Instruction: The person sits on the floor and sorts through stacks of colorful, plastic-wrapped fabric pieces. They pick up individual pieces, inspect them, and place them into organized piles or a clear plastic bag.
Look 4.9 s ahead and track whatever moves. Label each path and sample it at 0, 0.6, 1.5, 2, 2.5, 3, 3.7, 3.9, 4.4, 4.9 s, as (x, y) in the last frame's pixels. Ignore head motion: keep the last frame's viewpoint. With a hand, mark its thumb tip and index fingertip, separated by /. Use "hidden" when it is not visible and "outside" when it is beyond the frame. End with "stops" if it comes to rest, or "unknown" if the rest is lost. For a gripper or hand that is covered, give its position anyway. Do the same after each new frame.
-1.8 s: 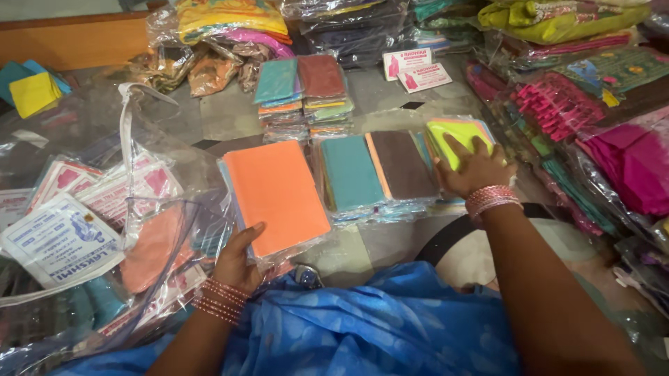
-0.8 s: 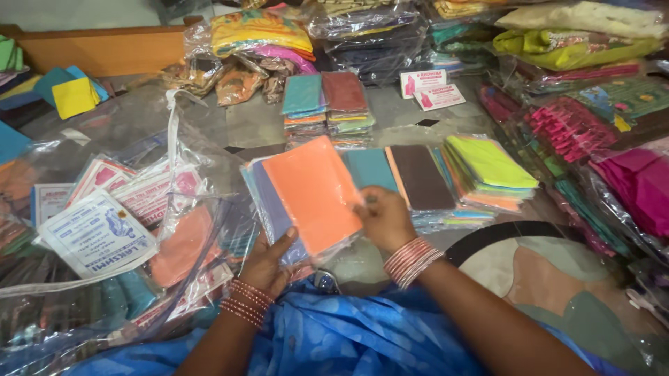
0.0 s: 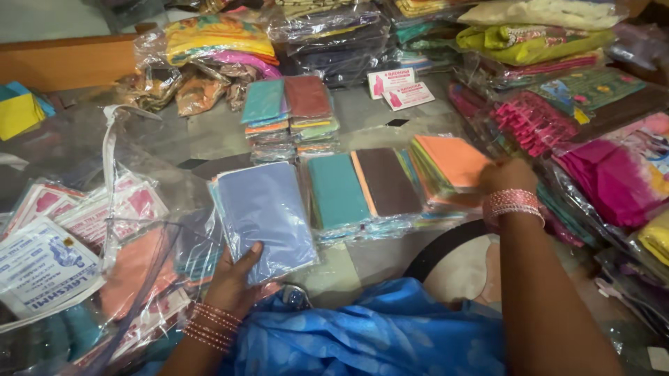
orange fabric packet: (455, 160) (445, 156) (446, 154) (440, 161) (433, 153) stops
lavender fabric packet: (266, 219) (268, 217) (267, 223) (267, 222) (266, 223) (267, 222) (310, 185) (303, 180) (490, 102) (492, 275)
light blue fabric packet: hidden hidden hidden hidden hidden hidden (256, 228) (260, 228) (271, 221) (309, 228)
left hand: (260, 245)/(257, 230) (262, 243)/(263, 231) (256, 246)/(255, 231) (258, 244)/(254, 228) (252, 245)/(254, 228) (263, 254)/(260, 231) (254, 251)/(256, 233) (254, 252)/(257, 235) (255, 249)/(259, 232) (292, 254)/(292, 229)
right hand: (492, 163)/(497, 162) (431, 167)/(443, 154) (450, 145)/(463, 153) (448, 166)/(463, 162) (451, 143)/(474, 124) (302, 251)/(319, 234) (344, 207)/(346, 201) (339, 204)/(340, 195) (508, 150)/(508, 145) (512, 299)/(512, 299)

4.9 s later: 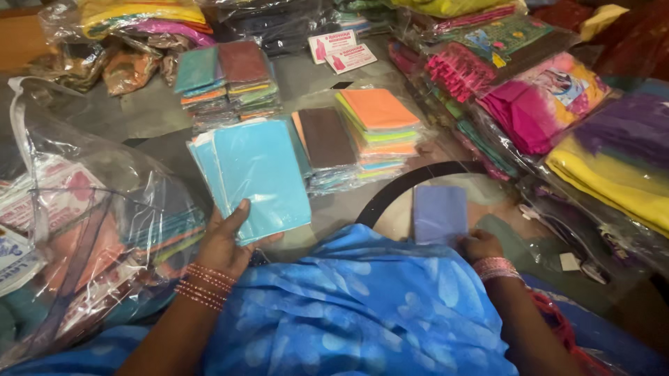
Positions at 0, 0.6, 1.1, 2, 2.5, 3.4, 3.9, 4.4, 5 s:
lavender fabric packet: (440, 216) (380, 127) (204, 209) (244, 188) (226, 175) hidden hidden hidden hidden
light blue fabric packet: (261, 180) (18, 229) outside outside (52, 179) (180, 183) stops
light blue fabric packet: hidden hidden hidden hidden hidden (129, 182) (136, 181) (158, 183) (171, 182)
left hand: (246, 203)/(245, 184) (163, 212)/(165, 192) (52, 195)/(58, 172) (132, 193)/(133, 181) (155, 197)/(144, 184) (130, 195)/(124, 188) (135, 193)/(131, 188) (154, 196)/(146, 190) (152, 195)/(156, 187)
right hand: (457, 234)/(458, 235) (398, 145)/(398, 138) (217, 204)/(217, 206) (258, 196)/(265, 191) (234, 185)/(229, 186) (248, 195)/(256, 189) (239, 217)/(232, 203) (210, 204)/(219, 192) (210, 206)/(218, 195)

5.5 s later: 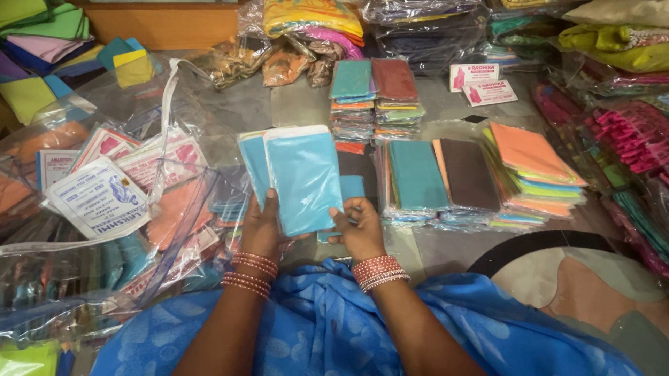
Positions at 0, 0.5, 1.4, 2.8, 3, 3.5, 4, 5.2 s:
light blue fabric packet: (305, 181) (347, 190) (345, 206) hidden hidden hidden hidden hidden
light blue fabric packet: (254, 167) (267, 174) (284, 182) (350, 203) (350, 203) hidden hidden hidden
lime green fabric packet: hidden hidden hidden (280, 176) (301, 185) (339, 204) (338, 205) (342, 201)
left hand: (272, 188)/(279, 180) (258, 186)/(258, 177) (256, 187)/(275, 182) (253, 189)/(263, 177) (272, 193)/(277, 179) (329, 245)/(319, 210) (319, 248)/(318, 213) (173, 195)/(166, 178)
right hand: (332, 212)/(342, 206) (369, 214)/(372, 202) (343, 206)/(343, 203) (374, 217)/(370, 242) (352, 213)/(341, 216) (347, 228)/(373, 215) (345, 244)/(357, 210) (336, 253)/(335, 232)

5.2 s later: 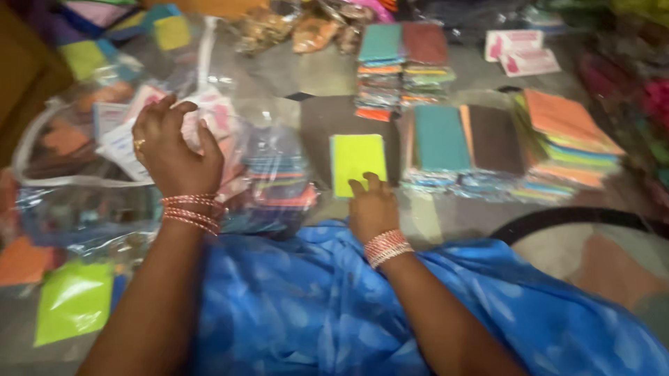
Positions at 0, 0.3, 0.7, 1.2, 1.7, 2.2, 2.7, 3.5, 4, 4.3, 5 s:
clear plastic zip bag: (162, 151) (159, 157) (143, 151) (146, 151) (154, 149) (160, 150) (151, 152) stops
lavender fabric packet: hidden hidden hidden hidden hidden hidden (166, 149) (333, 157) (339, 158) (379, 147) (359, 162)
light blue fabric packet: hidden hidden hidden hidden hidden hidden hidden (278, 150) (298, 148) (296, 135) (295, 132)
left hand: (200, 129)/(194, 112) (178, 163)/(173, 158) (219, 192)/(212, 193) (187, 164)/(197, 149) (213, 182)/(204, 185) (218, 187)/(211, 190) (169, 137)/(200, 167) (318, 176)/(309, 154) (308, 167)/(309, 159) (285, 155)/(287, 149) (284, 154)/(286, 147)
right hand: (351, 202)/(351, 182) (308, 188)/(302, 173) (189, 168)/(168, 153) (267, 160)/(274, 152) (239, 169)/(262, 150) (248, 160)/(264, 146) (209, 161)/(191, 146) (353, 192)/(363, 181) (361, 189)/(371, 182) (392, 179)/(403, 171) (374, 189)/(390, 178)

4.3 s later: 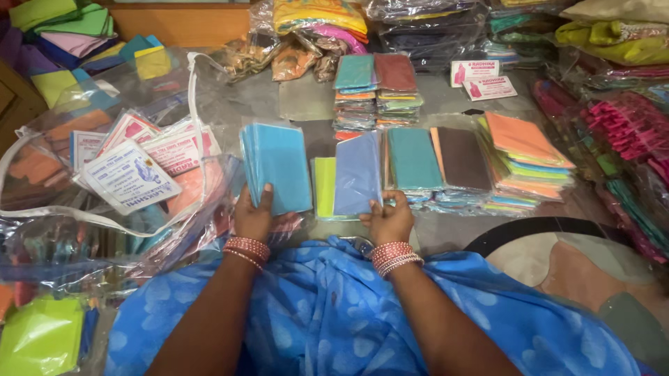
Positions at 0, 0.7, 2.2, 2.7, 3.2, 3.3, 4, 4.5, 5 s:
lavender fabric packet: (358, 174) (339, 188) hidden hidden hidden hidden hidden hidden hidden
light blue fabric packet: (281, 168) (280, 165) (341, 187) (347, 180) (347, 180) (347, 180) hidden hidden hidden
light blue fabric packet: hidden hidden (278, 169) (281, 168) (301, 172) (301, 172) (339, 185) (347, 182) (347, 182)
light blue fabric packet: hidden hidden hidden hidden (255, 167) (260, 168) (269, 168) (288, 174) (309, 182)
left hand: (268, 185)/(269, 179) (267, 184)/(268, 178) (264, 184)/(264, 181) (268, 184)/(267, 181) (284, 190)/(284, 184) (286, 194)/(284, 187) (256, 179)/(262, 178) (262, 183)/(271, 185) (283, 187)/(290, 181)
right hand: (371, 204)/(381, 195) (354, 214)/(369, 203) (363, 210)/(367, 202) (366, 209)/(372, 200) (322, 213)/(331, 209) (323, 213)/(331, 207) (364, 209)/(365, 205) (354, 199)/(357, 208) (337, 217)/(339, 209)

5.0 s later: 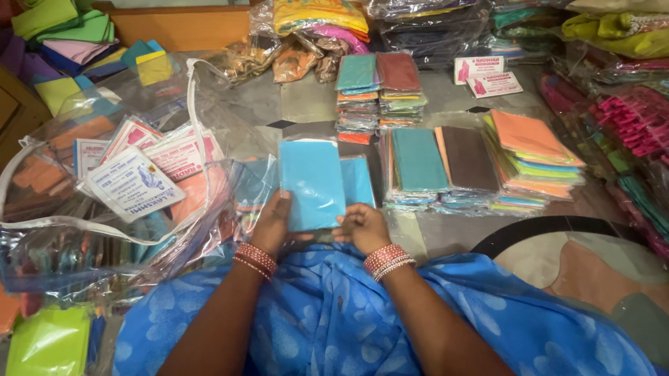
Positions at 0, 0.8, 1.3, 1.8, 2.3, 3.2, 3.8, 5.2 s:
clear plastic zip bag: (134, 193) (134, 193) (134, 193) (134, 193) (116, 195) (112, 192) (100, 201) (125, 184)
light blue fabric packet: (313, 185) (342, 190) (339, 185) (339, 185) (339, 185) (339, 185) (339, 185) hidden
bundle of labelled fabric packets: hidden hidden hidden hidden hidden (234, 177) (150, 143) (325, 205)
left hand: (287, 192)/(293, 185) (313, 210)/(316, 198) (294, 191)/(307, 188) (122, 155)/(147, 153) (259, 190)/(255, 184) (281, 227)/(272, 208) (267, 213)/(248, 176) (302, 209)/(304, 186)
right hand: (342, 221)/(344, 213) (357, 212)/(372, 209) (343, 226)/(352, 216) (317, 211)/(328, 209) (179, 162)/(178, 154) (226, 196)/(228, 172) (195, 159)/(187, 129) (392, 183)/(384, 165)

